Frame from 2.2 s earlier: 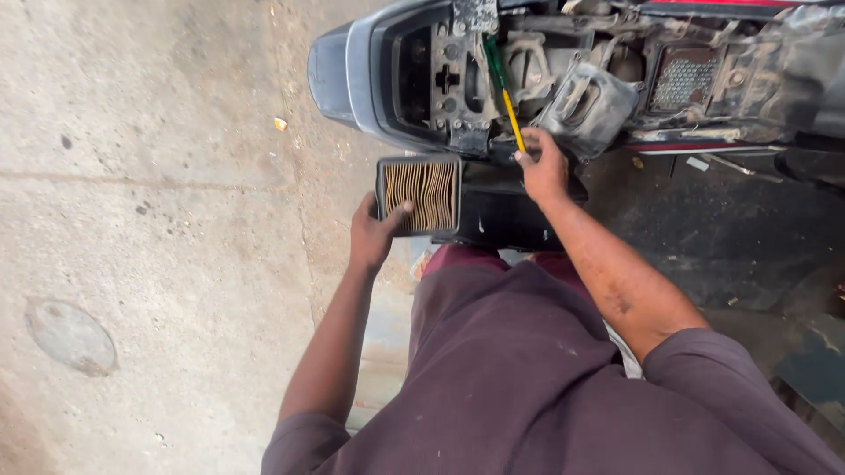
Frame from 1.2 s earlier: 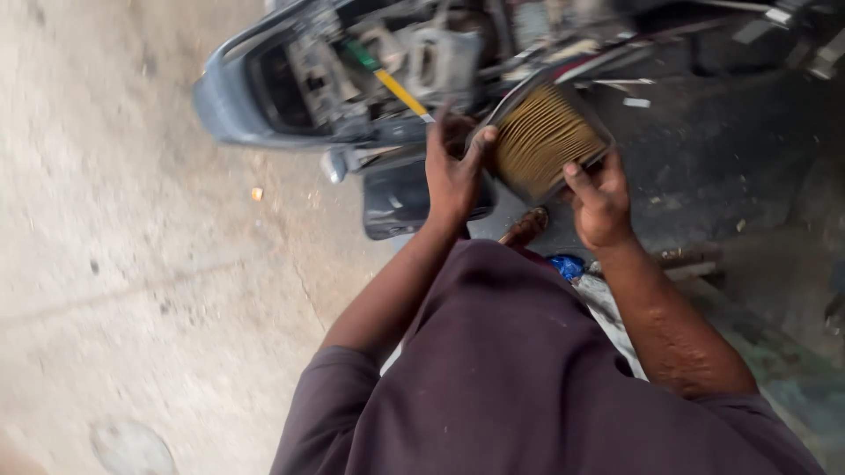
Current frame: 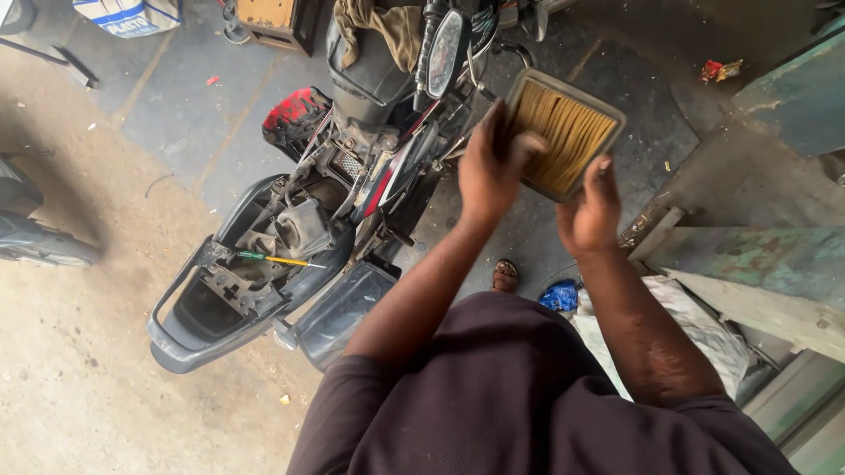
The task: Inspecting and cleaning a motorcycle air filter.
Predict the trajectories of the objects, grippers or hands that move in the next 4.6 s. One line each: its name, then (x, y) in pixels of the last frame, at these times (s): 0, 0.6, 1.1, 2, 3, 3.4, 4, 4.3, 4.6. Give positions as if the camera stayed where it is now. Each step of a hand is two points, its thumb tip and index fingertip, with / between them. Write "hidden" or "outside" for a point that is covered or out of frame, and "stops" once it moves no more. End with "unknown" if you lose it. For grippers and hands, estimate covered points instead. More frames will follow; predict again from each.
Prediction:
pleated motorcycle air filter: (561, 133) (526, 120) (523, 125) (505, 94) (504, 111) (515, 113) (526, 105) stops
left hand: (533, 140)/(492, 100) (519, 121)/(465, 72) (490, 107)/(466, 76) (500, 121)/(420, 80) (471, 98)/(435, 76) (504, 111)/(454, 67) (505, 109)/(469, 67) (491, 94)/(463, 62) (515, 121)/(466, 54)
right hand: (607, 161)/(576, 126) (566, 169)/(549, 138) (548, 172)/(549, 121) (563, 139)/(543, 93) (519, 169)/(525, 154) (523, 175)/(529, 151) (534, 166)/(544, 144) (529, 167)/(538, 139) (534, 161)/(544, 131)

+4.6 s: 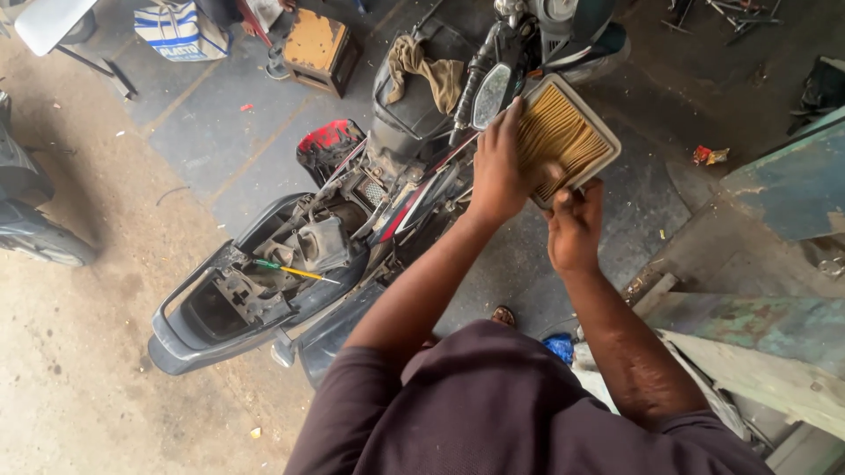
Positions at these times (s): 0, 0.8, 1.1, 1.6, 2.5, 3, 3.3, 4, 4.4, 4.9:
pleated motorcycle air filter: (562, 140) (572, 161) (570, 172) (587, 158) (574, 161) (566, 158) (569, 159) (564, 159) (570, 161) (585, 153)
left hand: (550, 158)/(517, 97) (550, 164)/(524, 116) (580, 185)/(547, 134) (557, 159)/(529, 139) (544, 143)/(527, 135) (540, 130)/(517, 137) (571, 153)/(521, 122) (554, 147)/(524, 125) (556, 167)/(523, 131) (606, 188)/(528, 129)
right hand: (565, 192)/(574, 170) (609, 151)/(609, 133) (587, 185)/(620, 151) (633, 178)/(656, 147) (603, 189)/(593, 172) (583, 196)/(579, 172) (590, 192)/(585, 170) (580, 201)/(584, 171) (592, 213)/(612, 176) (625, 173)/(619, 157)

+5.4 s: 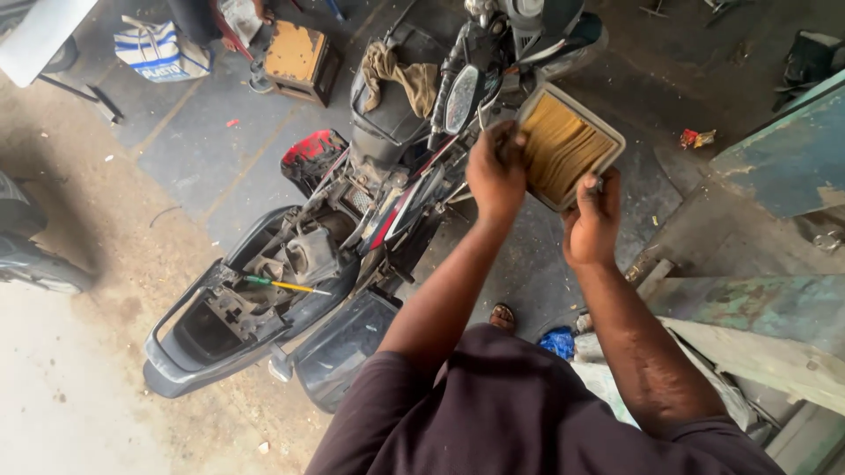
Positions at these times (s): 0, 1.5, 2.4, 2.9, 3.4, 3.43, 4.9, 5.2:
pleated motorcycle air filter: (565, 145) (553, 147) (573, 140) (568, 184) (586, 150) (587, 150) (582, 184) (571, 258)
left hand: (524, 140)/(509, 125) (558, 161)/(500, 118) (582, 193)/(510, 126) (565, 165)/(562, 123) (558, 149)/(527, 129) (556, 148)/(528, 130) (561, 215)/(548, 161) (543, 237)/(552, 222)
right hand: (590, 177)/(590, 160) (576, 182)/(575, 164) (589, 187)/(601, 156) (589, 185)/(582, 167) (613, 175)/(615, 145) (617, 175)/(618, 144) (609, 209)/(607, 170) (585, 282)/(596, 247)

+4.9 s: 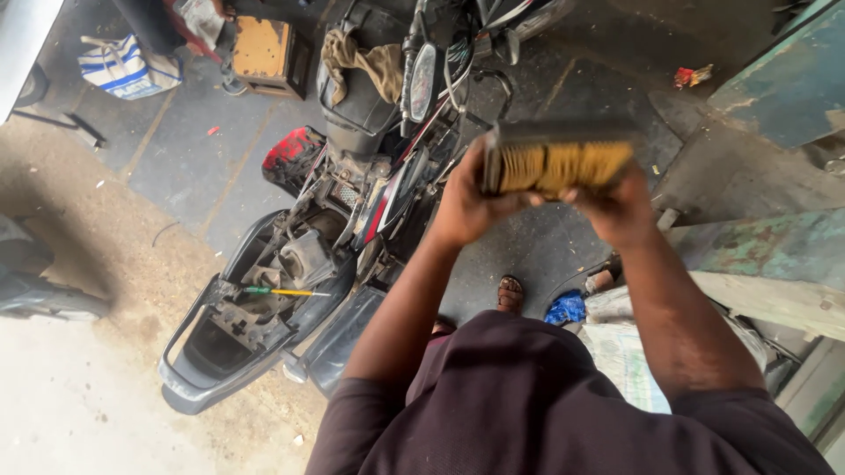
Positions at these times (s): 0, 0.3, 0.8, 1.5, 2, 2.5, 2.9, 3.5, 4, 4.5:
pleated motorcycle air filter: (558, 161) (550, 247) (545, 270) (544, 290) (549, 301) (550, 306) (554, 313) (562, 305) (567, 300) (568, 271)
left hand: (539, 198)/(521, 140) (518, 228)/(525, 212) (514, 258)/(523, 247) (515, 280)/(528, 268) (518, 285)/(534, 278) (518, 290)/(534, 280) (521, 296)/(535, 287) (533, 284)/(547, 276) (543, 293)/(561, 275) (551, 286)/(554, 244)
right hand: (589, 185)/(584, 141) (568, 269)/(576, 232) (567, 273)/(581, 260) (562, 307)/(554, 273) (558, 309)/(561, 282) (562, 316)/(551, 288) (570, 313)/(555, 294) (576, 297)/(569, 284) (577, 314)/(584, 283) (582, 304)/(582, 263)

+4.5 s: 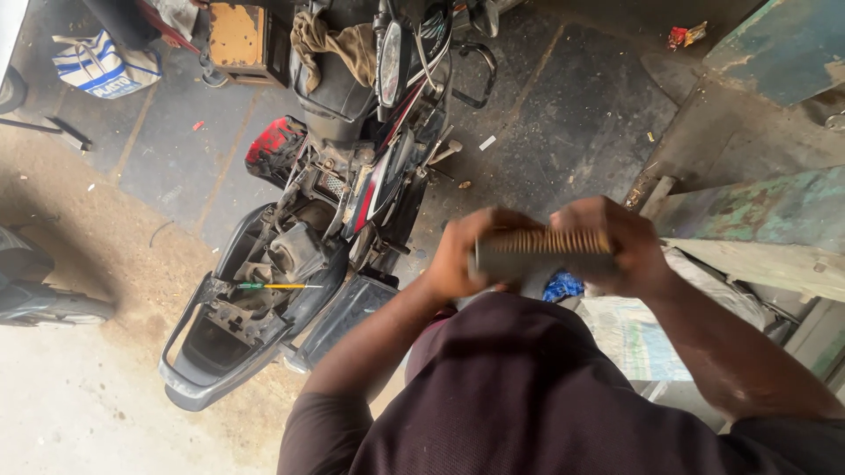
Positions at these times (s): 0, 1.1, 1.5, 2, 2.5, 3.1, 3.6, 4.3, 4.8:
pleated motorcycle air filter: (544, 253) (567, 177) (833, 181) outside hidden hidden hidden hidden hidden
tan cloth rag: (334, 42) (334, 42) (334, 42) (334, 42) hidden hidden hidden (302, 31) (282, 7)
left hand: (527, 270)/(529, 227) (546, 180)/(519, 161) (525, 193)/(502, 174) (489, 209)/(491, 210) (464, 273)/(453, 243) (297, 268)/(281, 273) (295, 262)/(296, 264) (332, 56)/(300, 23) (395, 98)/(391, 94)
right hand: (561, 286)/(558, 245) (574, 236)/(568, 205) outside outside (755, 235)/(770, 231) (594, 259)/(596, 255) (629, 308)/(632, 307) unknown

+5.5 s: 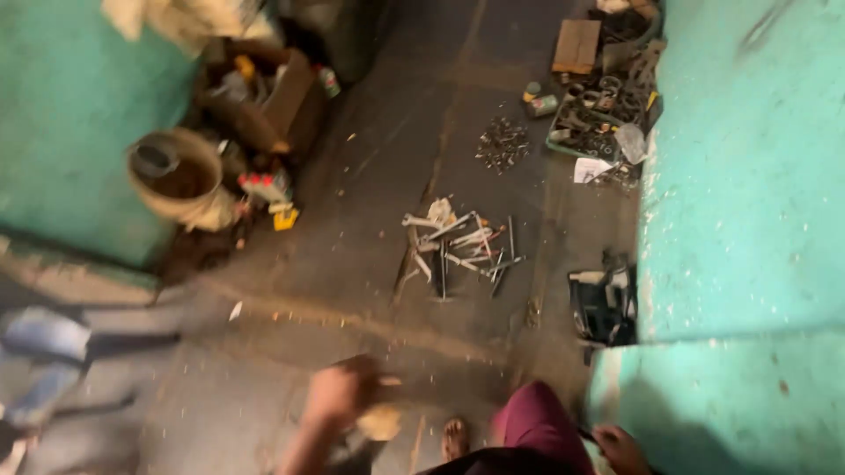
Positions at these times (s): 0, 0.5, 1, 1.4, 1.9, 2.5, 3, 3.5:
tan cloth rag: (370, 416) (491, 59) outside outside outside outside hidden hidden
left hand: (382, 388)/(374, 377) (465, 148)/(459, 147) outside outside outside outside outside outside
right hand: (588, 422)/(587, 419) (585, 195)/(583, 204) (543, 2)/(542, 11) outside outside outside outside outside

